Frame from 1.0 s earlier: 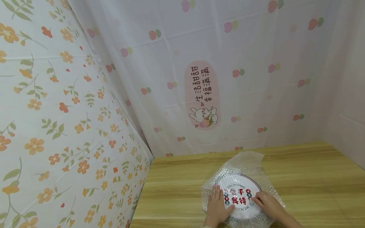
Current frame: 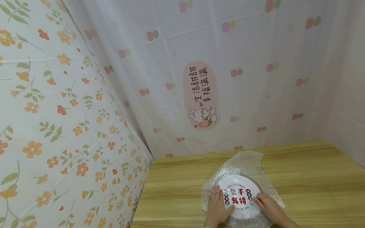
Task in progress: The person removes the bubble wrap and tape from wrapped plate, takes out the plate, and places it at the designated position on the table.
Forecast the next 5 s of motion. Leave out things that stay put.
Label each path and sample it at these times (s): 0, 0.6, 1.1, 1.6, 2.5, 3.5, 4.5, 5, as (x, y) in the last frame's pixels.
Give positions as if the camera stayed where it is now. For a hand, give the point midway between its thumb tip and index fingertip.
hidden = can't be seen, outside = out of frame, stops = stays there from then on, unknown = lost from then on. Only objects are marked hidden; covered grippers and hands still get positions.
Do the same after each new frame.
right hand: (257, 203) (260, 201) (262, 202) (264, 203) (267, 205) (274, 210) (282, 214) unknown

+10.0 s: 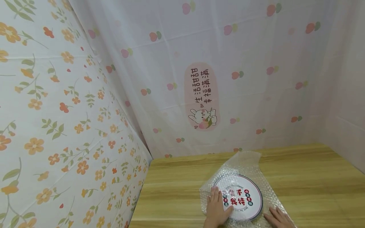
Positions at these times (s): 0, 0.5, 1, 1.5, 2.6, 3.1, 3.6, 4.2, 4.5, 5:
right hand: (265, 225) (267, 223) (265, 218) (264, 212) (261, 208) (258, 206) (255, 205) (252, 203) stops

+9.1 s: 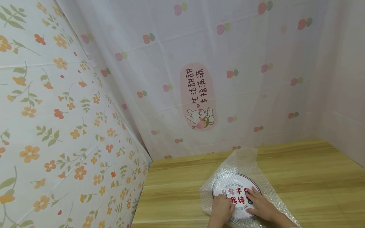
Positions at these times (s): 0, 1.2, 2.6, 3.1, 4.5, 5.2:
left hand: (234, 207) (241, 212) (242, 213) (242, 214) (241, 212) (238, 209)

